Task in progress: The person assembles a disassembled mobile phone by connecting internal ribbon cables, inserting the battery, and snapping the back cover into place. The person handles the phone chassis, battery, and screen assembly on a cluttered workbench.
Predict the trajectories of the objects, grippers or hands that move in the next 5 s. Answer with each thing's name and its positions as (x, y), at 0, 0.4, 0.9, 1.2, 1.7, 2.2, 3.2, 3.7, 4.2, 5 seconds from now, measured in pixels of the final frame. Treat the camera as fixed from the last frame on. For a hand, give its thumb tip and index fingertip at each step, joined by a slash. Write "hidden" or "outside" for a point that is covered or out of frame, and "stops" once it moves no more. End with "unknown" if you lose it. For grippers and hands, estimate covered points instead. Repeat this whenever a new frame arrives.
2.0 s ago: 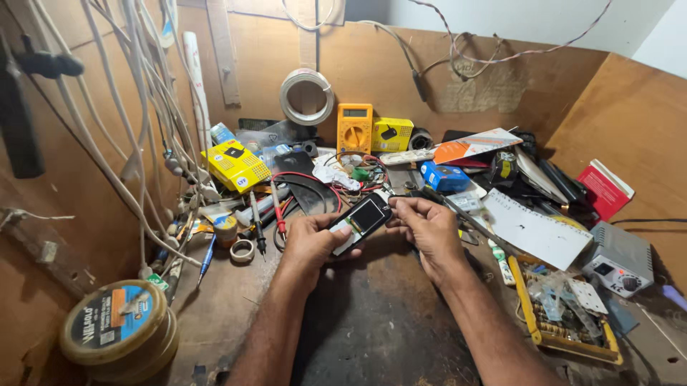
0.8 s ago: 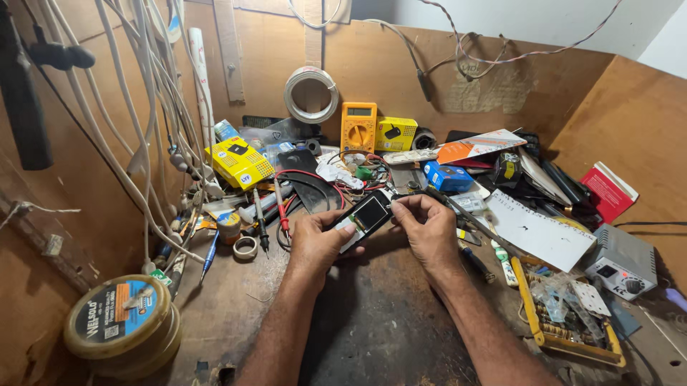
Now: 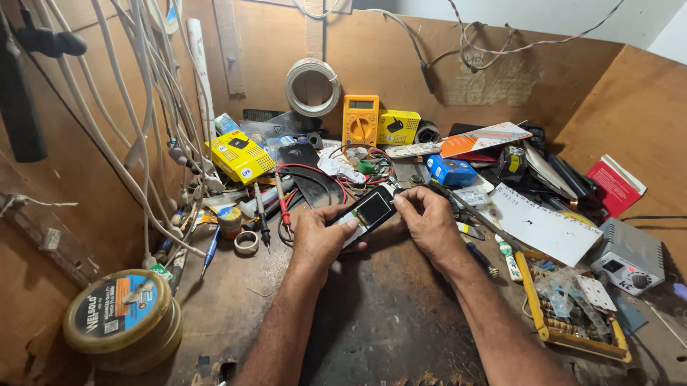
right hand: (396, 198)/(395, 203) (395, 203)/(397, 204) (399, 203)/(400, 201) (395, 203)/(396, 204) (405, 195)/(394, 200) (378, 208)/(395, 202) (414, 181)/(405, 188) (376, 200)/(371, 207) (385, 196)/(376, 207) (381, 205)/(378, 209)

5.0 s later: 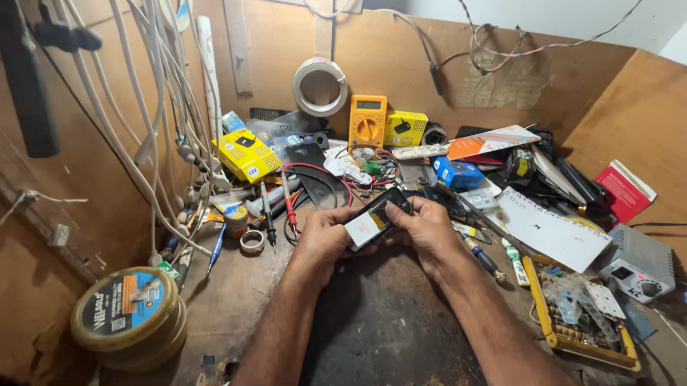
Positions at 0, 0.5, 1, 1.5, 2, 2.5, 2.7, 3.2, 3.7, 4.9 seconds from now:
black disassembled mobile phone: (376, 219) (386, 213) (378, 231) (375, 238) (377, 242) (372, 232) (372, 233) (372, 240) stops
left hand: (365, 228)/(377, 210) (370, 233)/(380, 211) (353, 194)/(365, 199) (367, 204)/(358, 216) (370, 202)/(359, 213) (354, 192)/(349, 202) (354, 186)/(356, 193) (365, 192)/(366, 199) (366, 194)/(366, 200) (361, 198)/(357, 200)
right hand: (388, 206)/(385, 210) (394, 201)/(388, 203) (383, 212)/(381, 212) (385, 203)/(376, 220) (374, 203)/(377, 223) (378, 208)/(376, 216) (376, 214)/(376, 219) (371, 219)/(371, 222) (368, 219)/(369, 227) (368, 221)/(368, 228)

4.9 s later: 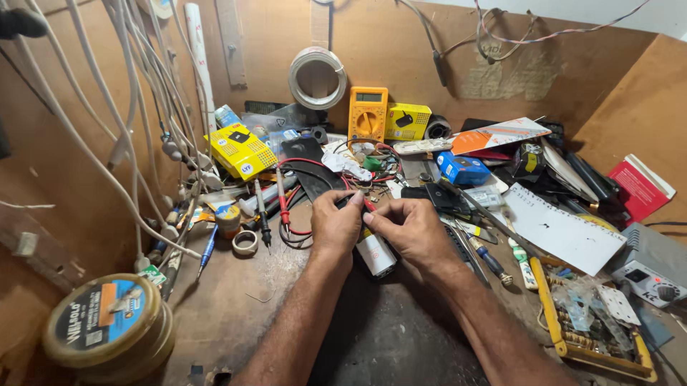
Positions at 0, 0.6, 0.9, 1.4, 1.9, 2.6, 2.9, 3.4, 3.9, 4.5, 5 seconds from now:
black disassembled mobile phone: (372, 242) (373, 229) (372, 230) (371, 229) (367, 225) (381, 239) (381, 235) (382, 237) (384, 235) (382, 232) (377, 228)
metal tweezers: (471, 251) (471, 251) (471, 251) (471, 251) (471, 251) (471, 251) (471, 251) (471, 251) (471, 251) (459, 223) (450, 197)
left hand: (360, 195)/(357, 196) (355, 183)/(360, 188) (350, 185)/(359, 188) (342, 187)/(351, 201) (329, 179)/(350, 189) (368, 218)/(366, 207) (367, 216)/(365, 199) (364, 216)/(365, 205) (370, 214)/(369, 196) (367, 212)/(365, 193) (360, 206)/(359, 194)
right hand: (368, 219)/(367, 226) (388, 200)/(373, 212) (381, 202)/(370, 215) (379, 211)/(373, 219) (382, 208)/(379, 217) (368, 200)/(371, 215) (366, 203)/(369, 211) (366, 204)/(370, 220) (480, 215)/(485, 223) (458, 232)/(474, 240) (456, 196)/(453, 202)

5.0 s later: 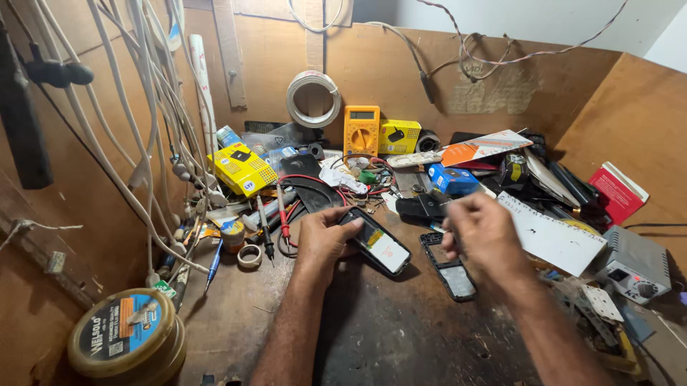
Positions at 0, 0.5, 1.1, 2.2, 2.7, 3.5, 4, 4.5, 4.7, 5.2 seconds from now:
metal tweezers: (442, 209) (389, 220) (372, 221) (370, 218) (367, 223) (371, 217) (370, 220) (366, 221) (364, 222) (356, 220)
right hand: (450, 208)/(446, 214) (395, 212)/(388, 225) (379, 222)/(384, 220) (372, 222)/(377, 221) (370, 228)/(375, 224) (378, 222)/(381, 222) (372, 221)/(379, 219) (371, 223)/(378, 224) stops

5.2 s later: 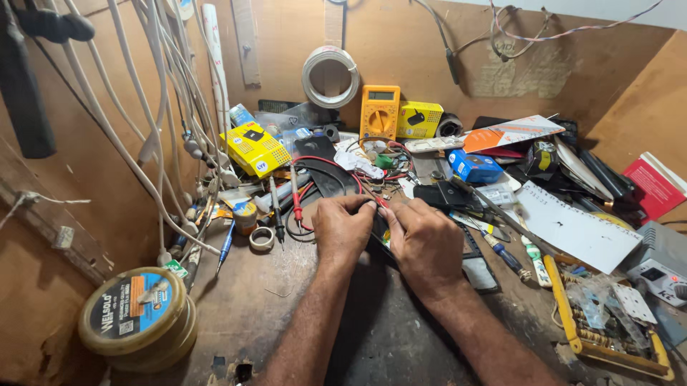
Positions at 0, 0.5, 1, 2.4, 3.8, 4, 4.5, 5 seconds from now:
metal tweezers: (378, 203) (384, 205) (384, 201) (390, 204) (403, 220) stops
left hand: (370, 202)/(367, 196) (375, 201)/(370, 200) (370, 206)/(366, 201) (373, 204)/(377, 199) (379, 212)/(378, 206) stops
right hand: (387, 213)/(390, 210) (386, 214)/(390, 211) (404, 205)/(408, 205) (398, 213)/(390, 225) (411, 224)/(412, 228) (411, 223)/(409, 229) (409, 223)/(410, 224) (408, 223)/(414, 222)

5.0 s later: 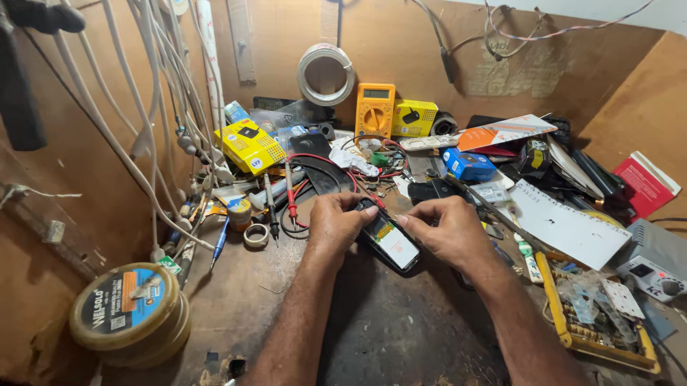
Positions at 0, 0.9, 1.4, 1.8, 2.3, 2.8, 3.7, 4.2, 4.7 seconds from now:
metal tweezers: (394, 217) (394, 214) (394, 215) (394, 215) (393, 218) (388, 216) (392, 205) (392, 204) (426, 194)
left hand: (376, 209)/(374, 202) (373, 208)/(373, 197) (375, 206)/(375, 194) (376, 208)/(376, 196) (375, 209)/(373, 199) (379, 211)/(367, 204) (369, 199)/(375, 197) (368, 199)/(372, 195) (366, 179)/(379, 198)
right hand: (402, 219)/(407, 219) (403, 217)/(400, 219) (403, 221)/(404, 220) (400, 215)/(407, 211) (396, 221)/(400, 221) (392, 226)/(398, 221) (377, 214)/(389, 222) (376, 219)/(394, 226) (387, 204)/(395, 213)

